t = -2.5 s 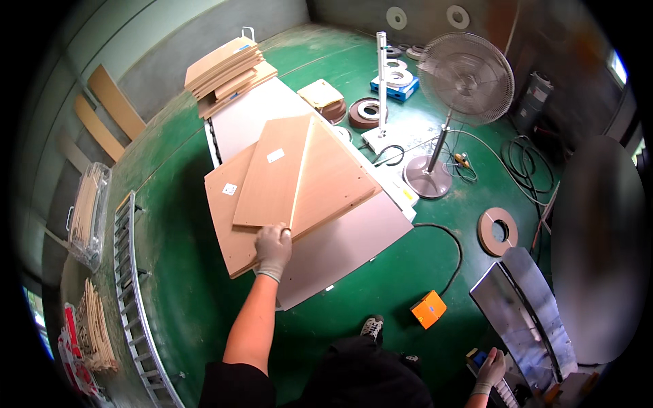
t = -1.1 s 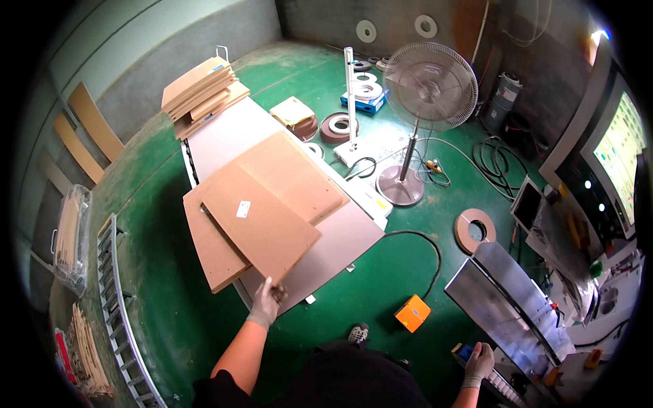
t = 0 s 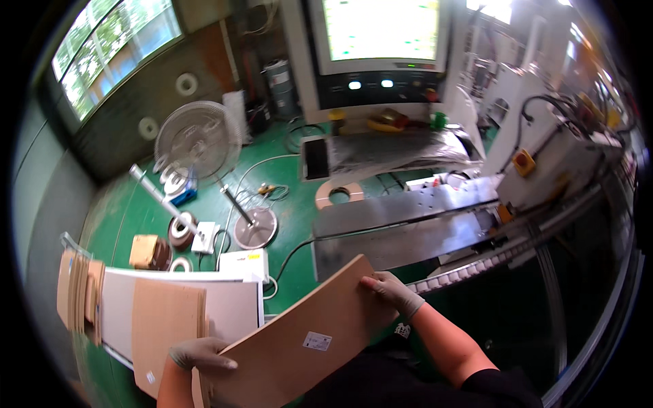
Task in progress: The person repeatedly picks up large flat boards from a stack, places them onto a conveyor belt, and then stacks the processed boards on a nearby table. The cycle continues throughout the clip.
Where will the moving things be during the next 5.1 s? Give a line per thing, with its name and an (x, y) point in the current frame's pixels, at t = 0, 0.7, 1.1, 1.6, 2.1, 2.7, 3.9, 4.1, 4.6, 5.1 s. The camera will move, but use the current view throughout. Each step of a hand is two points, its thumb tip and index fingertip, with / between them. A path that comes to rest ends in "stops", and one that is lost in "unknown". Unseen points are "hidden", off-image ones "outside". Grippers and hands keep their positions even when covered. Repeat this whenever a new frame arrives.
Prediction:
narrow wooden board with label: (296, 342) (461, 293) (490, 269) (513, 250) (538, 244) (554, 231) hidden hidden hidden hidden
large wooden board with label: (165, 328) (165, 328) (165, 328) (165, 328) (165, 328) (165, 328) (161, 355) (160, 358) (164, 354) (200, 389)
left hand: (234, 363)/(241, 358) (377, 258)/(396, 265) (433, 277)/(432, 264) (469, 268)/(466, 258) (502, 251)/(498, 247) (415, 287)/(404, 281) outside outside (222, 379)/(220, 374) outside
right hand: (363, 280)/(361, 281) (481, 348)/(471, 344) (473, 342)/(466, 336) (498, 322)/(490, 314) (541, 300)/(536, 290) (466, 282)/(466, 275) (428, 266)/(435, 263) (428, 264)/(435, 260) (381, 278)/(381, 279) (268, 307)/(269, 304)

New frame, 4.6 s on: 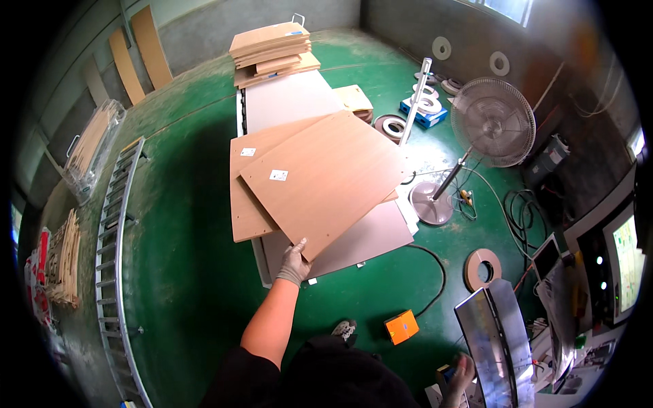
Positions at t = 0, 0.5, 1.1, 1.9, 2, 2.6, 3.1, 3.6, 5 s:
large wooden board with label: (322, 182) (315, 243) (431, 279) outside outside outside outside outside hidden
large wooden board with label: (251, 204) (251, 204) (251, 204) (251, 204) (251, 204) (251, 204) (251, 204) (251, 204) (320, 161)
left hand: (304, 240)/(305, 235) (240, 294)/(251, 293) (268, 259)/(268, 269) (474, 350)/(473, 340) (479, 354)/(482, 345) (475, 358)/(491, 346) (470, 357)/(487, 345) (472, 356)/(489, 344) (302, 216)/(307, 219)
right hand: (463, 357)/(460, 357) (414, 271)/(412, 268) (437, 338)/(427, 338) outside outside outside outside outside (425, 355)/(417, 358)

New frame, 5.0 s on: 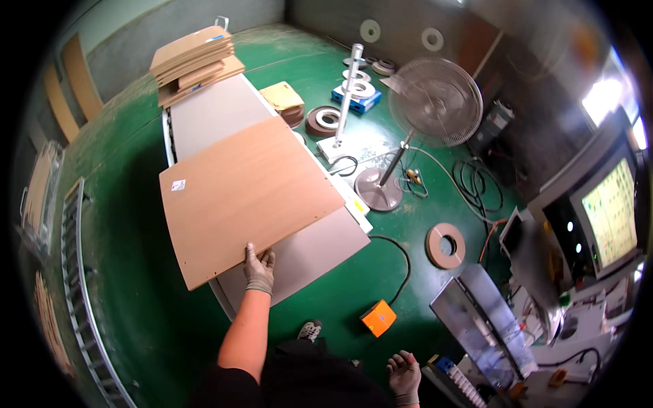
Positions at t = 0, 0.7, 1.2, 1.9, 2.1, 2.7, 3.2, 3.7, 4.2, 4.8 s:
large wooden board with label: (248, 199) (219, 248) (338, 261) (510, 404) outside outside outside outside outside hidden
left hand: (248, 243)/(254, 244) (234, 319)/(241, 317) (212, 293)/(229, 286) (411, 330)/(414, 331) (432, 343)/(428, 345) (433, 336)/(429, 337) (421, 311)/(432, 286) (419, 306)/(431, 281) (421, 307)/(429, 282) (392, 312)/(392, 300)
right hand: (411, 353)/(405, 358) (334, 280)/(329, 280) (396, 306)/(383, 305) outside outside outside outside outside outside (405, 391)/(402, 391)

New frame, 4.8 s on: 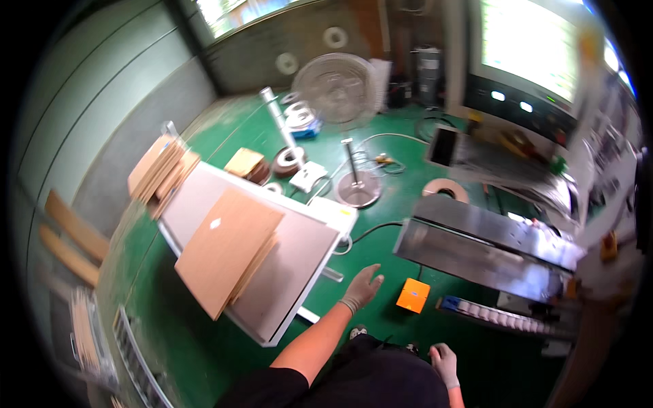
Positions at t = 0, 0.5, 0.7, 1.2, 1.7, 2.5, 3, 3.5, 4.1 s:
large wooden board with label: (229, 250) (220, 245) (217, 243) (212, 257) (205, 254) (388, 275) (466, 352) (498, 335) (535, 337)
left hand: (375, 277)/(372, 268) (238, 279)/(248, 277) (238, 278)/(246, 274) (233, 306)/(240, 300) (218, 305)/(222, 297) (338, 320)/(348, 318) (416, 324)/(420, 325) (401, 268)/(405, 263) (393, 277)/(398, 239)
right hand: (435, 348)/(435, 350) (437, 339)/(437, 341) (412, 330)/(414, 332) (392, 324)/(398, 326) (365, 306)/(365, 311) (461, 356)/(453, 343) outside (446, 400)/(447, 387) outside/(483, 393)

